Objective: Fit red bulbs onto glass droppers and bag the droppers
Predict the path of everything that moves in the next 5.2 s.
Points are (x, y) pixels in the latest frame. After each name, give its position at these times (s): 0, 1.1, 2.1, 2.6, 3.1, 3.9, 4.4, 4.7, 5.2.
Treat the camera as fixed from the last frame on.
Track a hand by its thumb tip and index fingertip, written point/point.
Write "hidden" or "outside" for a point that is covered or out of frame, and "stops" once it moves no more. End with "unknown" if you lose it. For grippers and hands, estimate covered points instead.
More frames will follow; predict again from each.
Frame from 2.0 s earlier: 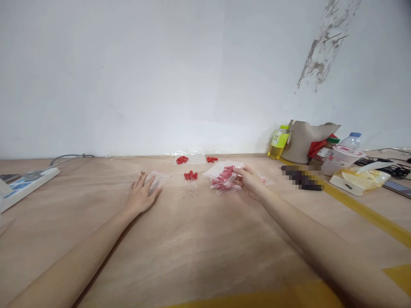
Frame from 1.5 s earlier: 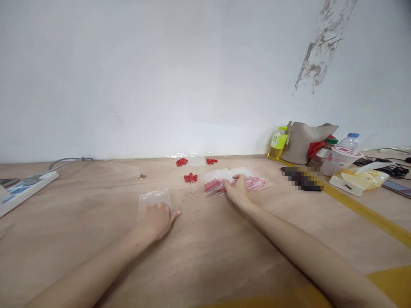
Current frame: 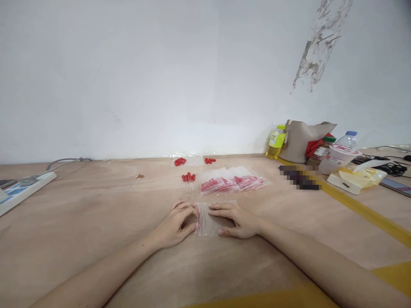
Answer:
glass dropper with red bulb: (185, 186) (185, 186) (185, 186) (183, 191) (181, 199) (212, 215) stops
glass dropper with red bulb: (187, 186) (187, 186) (187, 186) (187, 186) (187, 186) (187, 186) (187, 186) (187, 186) (174, 195)
left hand: (196, 222)/(199, 217) (206, 227)/(212, 213) (188, 175)/(183, 177) unknown
right hand: (222, 237)/(209, 212) (223, 230)/(214, 207) (223, 224)/(213, 203) (223, 224)/(213, 205) (223, 224)/(213, 204) (222, 226)/(212, 204) (224, 221)/(215, 205) stops

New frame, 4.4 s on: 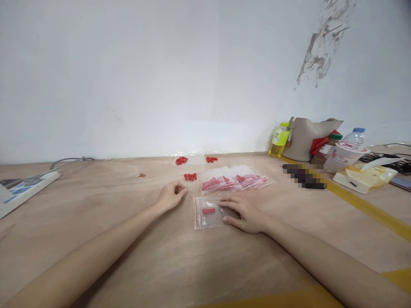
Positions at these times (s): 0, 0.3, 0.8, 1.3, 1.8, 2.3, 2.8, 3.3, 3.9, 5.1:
glass dropper with red bulb: (187, 185) (187, 185) (175, 194) (189, 203) (206, 211) (212, 209) stops
glass dropper with red bulb: (189, 185) (189, 185) (189, 185) (189, 185) (189, 185) (189, 185) (180, 184) (179, 197) (207, 205) (211, 205)
glass dropper with red bulb: (193, 185) (193, 185) (193, 185) (193, 185) (193, 185) (193, 185) (193, 185) (193, 185) (193, 185) (183, 184)

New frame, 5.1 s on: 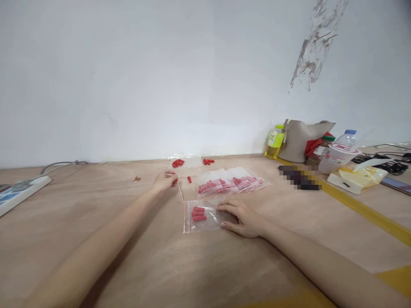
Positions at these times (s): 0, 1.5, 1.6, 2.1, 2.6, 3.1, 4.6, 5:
glass dropper with red bulb: (179, 187) (183, 219) (180, 219) (191, 221) (197, 219) (204, 221) hidden hidden
glass dropper with red bulb: (191, 187) (191, 187) (191, 187) (191, 187) (191, 187) (191, 187) (192, 187) (177, 186)
left hand: (177, 175)/(177, 175) (175, 221)/(169, 216) (175, 222)/(167, 218) (182, 225)/(179, 221) (186, 221)/(184, 218) (192, 223)/(195, 224) (194, 177)/(188, 176) (174, 172)/(175, 170)

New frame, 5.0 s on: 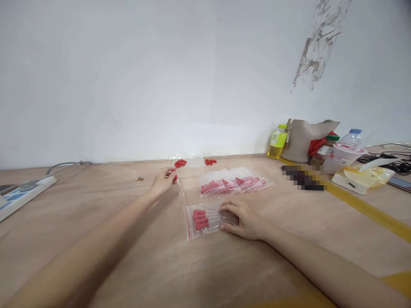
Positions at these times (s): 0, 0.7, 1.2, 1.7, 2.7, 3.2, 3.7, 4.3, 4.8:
clear zip bag with red seal line: (205, 220) (206, 220) (205, 220) (206, 217) (208, 232) (208, 234) (193, 239) (192, 225) (189, 224)
glass dropper with red bulb: (179, 186) (169, 205) (182, 209) (197, 208) (201, 218) hidden hidden hidden hidden
left hand: (176, 173)/(177, 171) (157, 203)/(158, 198) (176, 212)/(174, 209) (185, 209)/(187, 198) (187, 226)/(195, 218) (192, 226)/(188, 225) (173, 241)/(169, 241) (177, 209)/(175, 211) (174, 206)/(174, 202)
right hand: (224, 229)/(219, 213) (224, 229)/(219, 213) (224, 229)/(219, 212) (224, 228)/(217, 212) (220, 230)/(213, 219) (221, 224)/(216, 221) (228, 216)/(225, 215) (212, 217)/(211, 214) (195, 201)/(192, 192)

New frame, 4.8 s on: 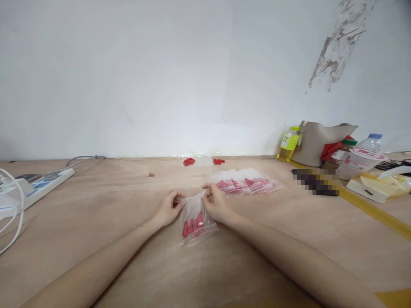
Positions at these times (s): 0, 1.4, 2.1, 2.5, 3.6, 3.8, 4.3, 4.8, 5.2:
clear zip bag with red seal line: (198, 220) (196, 194) (194, 192) (196, 192) (196, 194) (196, 194) (195, 191) (195, 197) (172, 189)
left hand: (183, 202)/(184, 198) (199, 202)/(199, 202) (186, 207)/(192, 205) (184, 207)/(185, 212) (196, 207)/(196, 209) (192, 206)/(194, 205) (179, 201)/(182, 200) (197, 216)/(204, 199) (174, 202)/(177, 195)
right hand: (205, 198)/(202, 189) (207, 203)/(204, 203) (212, 198)/(210, 201) (213, 197)/(214, 203) (201, 205)/(204, 206) (204, 202)/(206, 206) (210, 197)/(208, 199) (216, 206)/(212, 192) (225, 190)/(218, 188)

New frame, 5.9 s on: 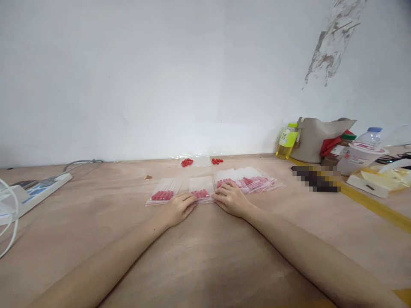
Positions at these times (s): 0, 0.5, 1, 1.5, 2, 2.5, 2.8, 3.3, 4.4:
zip bag of red-bulb droppers: (202, 190) (202, 189) (201, 189) (200, 189) (198, 188) (198, 187) (191, 185) (168, 192) (167, 192)
zip bag of red-bulb droppers: (227, 181) (227, 181) (227, 181) (227, 181) (227, 181) (227, 181) (227, 181) (227, 181) (204, 189)
left hand: (195, 203)/(199, 201) (192, 203)/(198, 197) (190, 202)/(194, 201) (190, 201)/(196, 198) (187, 200)/(189, 201) (195, 203)/(198, 188) (188, 195)/(195, 189) (163, 209)/(170, 194) (195, 202)/(197, 202)
right hand: (216, 197)/(214, 198) (217, 193)/(216, 194) (216, 197)/(216, 198) (196, 199)/(197, 200) (208, 194)/(208, 197) (214, 195)/(217, 197) (219, 198)/(219, 185) (226, 189)/(222, 185) (216, 197)/(216, 199)

